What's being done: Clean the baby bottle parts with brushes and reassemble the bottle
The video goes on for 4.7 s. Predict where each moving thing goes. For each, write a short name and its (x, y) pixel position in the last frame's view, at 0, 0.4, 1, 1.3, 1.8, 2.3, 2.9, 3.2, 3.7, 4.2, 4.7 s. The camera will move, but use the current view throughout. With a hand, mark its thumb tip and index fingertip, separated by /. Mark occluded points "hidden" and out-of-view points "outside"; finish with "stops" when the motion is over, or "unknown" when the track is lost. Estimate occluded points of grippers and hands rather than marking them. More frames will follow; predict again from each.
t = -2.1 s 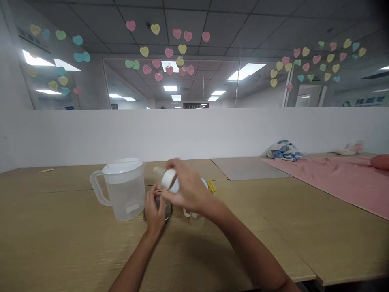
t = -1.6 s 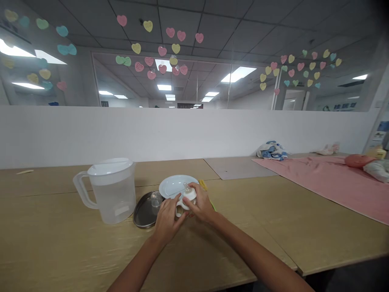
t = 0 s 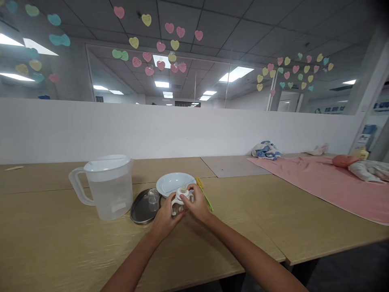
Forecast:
clear dome bottle cap: (153, 197) (153, 197) (153, 197) (153, 197) (153, 197) (153, 197) (153, 197) (153, 197) (151, 195) (140, 189) (178, 187)
left hand: (183, 211)/(178, 194) (183, 211)/(176, 191) (184, 215)/(178, 192) (185, 211)/(175, 189) (185, 211)/(175, 190) (184, 213)/(176, 190) (183, 213)/(176, 190) (183, 213)/(175, 190) (152, 194)/(151, 187) (145, 189)/(141, 187) (178, 193)/(177, 184)
right hand: (184, 195)/(187, 190) (189, 191)/(183, 189) (189, 189)/(183, 192) (195, 190)/(188, 191) (189, 200)/(183, 198) (185, 197)/(183, 188) (183, 199)/(182, 191) (181, 199)/(184, 192) (181, 199)/(183, 190) (180, 200)/(182, 190) (179, 202)/(186, 184)

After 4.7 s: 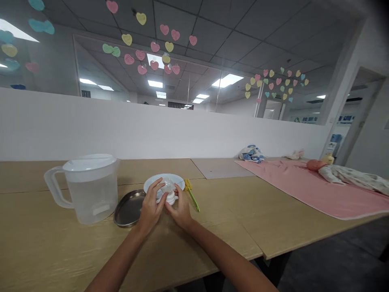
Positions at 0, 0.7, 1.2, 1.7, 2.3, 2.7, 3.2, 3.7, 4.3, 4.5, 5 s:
clear dome bottle cap: (166, 188) (168, 192) (169, 194) (170, 193) (170, 192) (171, 192) (173, 191) (181, 184) (182, 185) (180, 186) (177, 186)
left hand: (166, 194)/(165, 185) (168, 201)/(170, 188) (167, 200)/(169, 188) (165, 201)/(170, 189) (166, 203)/(161, 185) (172, 207)/(165, 187) (174, 208)/(167, 187) stops
right hand: (167, 203)/(175, 185) (169, 202)/(172, 189) (168, 200)/(172, 193) (167, 199)/(171, 196) (171, 198)/(175, 187) (170, 197)/(172, 189) (172, 195)/(176, 186) (181, 190)/(188, 178) (184, 190)/(187, 177) (184, 190)/(189, 177) (180, 189)/(179, 183)

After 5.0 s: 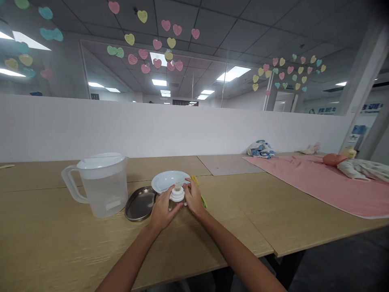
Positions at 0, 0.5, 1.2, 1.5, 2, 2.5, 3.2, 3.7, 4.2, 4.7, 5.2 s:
white screw collar ring: (177, 194) (177, 194) (176, 194) (178, 192) (179, 191) (193, 176) (196, 172) (184, 179) (185, 182) (185, 181) (179, 195)
clear silicone nipple: (177, 187) (178, 187) (178, 186) (179, 187) (180, 189) (192, 179) (197, 173) (186, 178) (182, 183) (178, 189) (172, 196)
left hand: (181, 203)/(175, 186) (181, 203)/(174, 185) (180, 202)/(172, 183) (180, 203)/(172, 184) (179, 202)/(172, 183) (180, 202)/(173, 183) (180, 202)/(174, 185) (180, 202)/(174, 185) (181, 202)/(173, 184) (174, 198)/(170, 185) (172, 198)/(174, 192)
right hand: (186, 184)/(185, 179) (185, 186)/(180, 185) (184, 189)/(183, 178) (187, 187)/(188, 177) (182, 190)/(179, 185) (190, 182)/(196, 173) (195, 174)/(196, 172) (184, 181)/(181, 180) (182, 183)/(182, 187) (183, 188)/(185, 175) (176, 199)/(174, 189)

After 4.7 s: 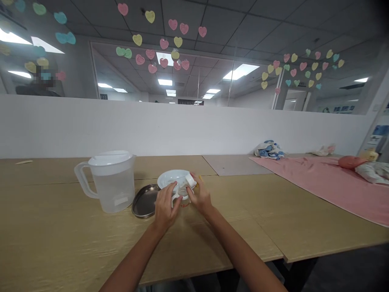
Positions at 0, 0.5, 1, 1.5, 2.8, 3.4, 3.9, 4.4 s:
white screw collar ring: (191, 180) (185, 194) (184, 198) (184, 197) (194, 183) (190, 184) (182, 184) (182, 184)
clear silicone nipple: (183, 188) (178, 195) (178, 197) (177, 195) (164, 186) (171, 185) stops
left hand: (180, 197)/(176, 184) (178, 197)/(180, 191) (176, 199)/(179, 196) (173, 198)/(177, 195) (167, 188)/(164, 184) (146, 187)/(139, 179) (135, 187)/(96, 187) unknown
right hand: (189, 188)/(191, 175) (182, 199)/(180, 188) (179, 203)/(178, 193) (178, 203)/(179, 193) (192, 182)/(195, 180) (193, 182)/(190, 183) stops

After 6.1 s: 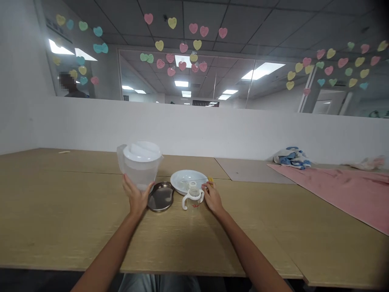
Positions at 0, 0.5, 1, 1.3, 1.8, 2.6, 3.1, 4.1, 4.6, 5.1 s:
clear plastic pitcher: (142, 165) (138, 168) (134, 171) (135, 176) stops
yellow sponge brush with green handle: (211, 181) (211, 181) (211, 181) (214, 188) (215, 188) (216, 172) (212, 174) (197, 181) stops
right hand: (204, 187)/(201, 186) (204, 187)/(201, 187) (215, 183)/(214, 181) (216, 193)/(217, 190) (217, 196)/(215, 194) (217, 182)/(217, 178) (213, 183)/(213, 180) (204, 186)/(202, 184) (204, 186)/(204, 184) (202, 187)/(202, 187)

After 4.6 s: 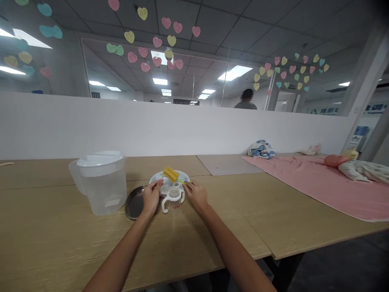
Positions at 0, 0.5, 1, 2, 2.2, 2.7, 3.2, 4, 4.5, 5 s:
clear silicone nipple: (165, 184) (166, 181) (165, 182) (143, 179) (144, 185) (148, 192) hidden hidden hidden hidden
yellow sponge brush with green handle: (178, 180) (177, 182) (178, 181) (187, 175) (188, 174) (187, 176) (185, 177) (179, 180) stops
left hand: (162, 180)/(164, 182) (166, 182)/(164, 181) (164, 182)/(164, 182) (144, 180)/(142, 181) (147, 186)/(145, 186) (148, 192)/(147, 190) (150, 184)/(150, 179) (158, 181)/(159, 173) (162, 183)/(161, 174) (164, 185)/(161, 174)
right hand: (185, 184)/(185, 183) (183, 186)/(183, 186) (184, 185)/(185, 187) (195, 184)/(191, 181) stops

